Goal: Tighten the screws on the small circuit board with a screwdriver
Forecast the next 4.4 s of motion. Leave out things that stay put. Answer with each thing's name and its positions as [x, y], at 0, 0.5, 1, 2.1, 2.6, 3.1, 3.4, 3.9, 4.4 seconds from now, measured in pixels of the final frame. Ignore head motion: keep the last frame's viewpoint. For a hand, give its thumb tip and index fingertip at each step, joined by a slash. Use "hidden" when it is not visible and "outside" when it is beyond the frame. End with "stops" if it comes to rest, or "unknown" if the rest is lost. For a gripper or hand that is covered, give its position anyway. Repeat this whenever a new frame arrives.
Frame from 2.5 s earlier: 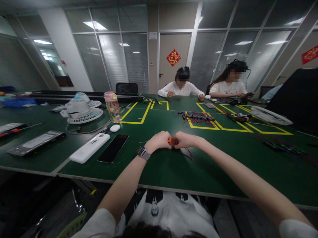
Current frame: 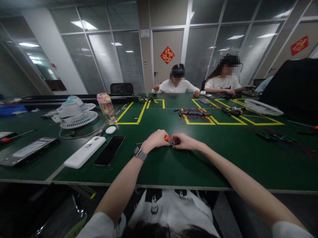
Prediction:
left hand: [169, 145]/[168, 143] [169, 145]/[167, 143] [168, 145]/[167, 143] [172, 142]/[171, 142] [171, 140]/[171, 140] [169, 136]/[170, 137] [170, 135]/[171, 136] [172, 140]/[171, 140] [171, 141]/[170, 141]
right hand: [174, 148]/[170, 143] [173, 148]/[170, 142] [174, 148]/[170, 146] [175, 149]/[174, 144] [176, 148]/[174, 138] [174, 148]/[173, 142] stops

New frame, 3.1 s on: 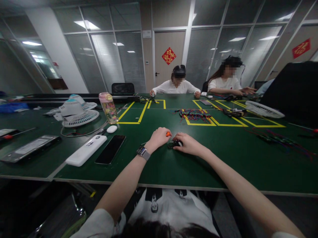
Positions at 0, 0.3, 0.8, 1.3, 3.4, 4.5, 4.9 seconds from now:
orange-handled screwdriver: [168, 134] [169, 133] [169, 136] [169, 138] [155, 139] [157, 139] [158, 140]
small circuit board with wires: [172, 145] [172, 144] [173, 143] [174, 143] [261, 136] [257, 136] [257, 136]
left hand: [170, 136]/[171, 137] [171, 135]/[172, 136] [173, 140]/[172, 140] [172, 141]/[171, 141] [177, 140]/[174, 141] [178, 141]/[175, 142] [179, 143]/[176, 143]
right hand: [175, 148]/[173, 142] [175, 147]/[173, 144] [176, 147]/[174, 142] [176, 146]/[174, 143] [256, 137]/[264, 139] [233, 125]/[236, 124] [185, 115]/[184, 115]

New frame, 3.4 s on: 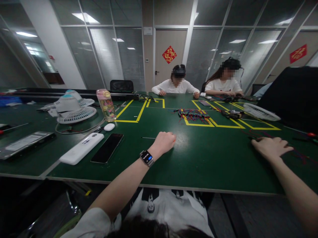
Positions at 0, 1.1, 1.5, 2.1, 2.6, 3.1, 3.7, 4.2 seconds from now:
orange-handled screwdriver: [153, 138] [155, 139] [156, 140] [156, 141] [158, 141] [168, 132] [160, 127] [162, 128]
small circuit board with wires: hidden [180, 113] [180, 113] [172, 116] [165, 117] [176, 137] [167, 144] [166, 146]
left hand: [176, 140]/[172, 141] [177, 141]/[174, 142] [177, 143]/[174, 143] [178, 144]/[175, 145] [181, 144]/[178, 144] [172, 130]/[171, 131] [160, 113]/[161, 120] [162, 112]/[162, 119]
right hand: [253, 139]/[260, 141] [231, 126]/[234, 126] [184, 115]/[183, 115] unknown

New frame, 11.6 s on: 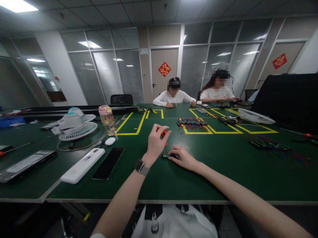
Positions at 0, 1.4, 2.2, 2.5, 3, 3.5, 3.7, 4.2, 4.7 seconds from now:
orange-handled screwdriver: [165, 138] [165, 138] [165, 142] [165, 146] [166, 143] [166, 139] stops

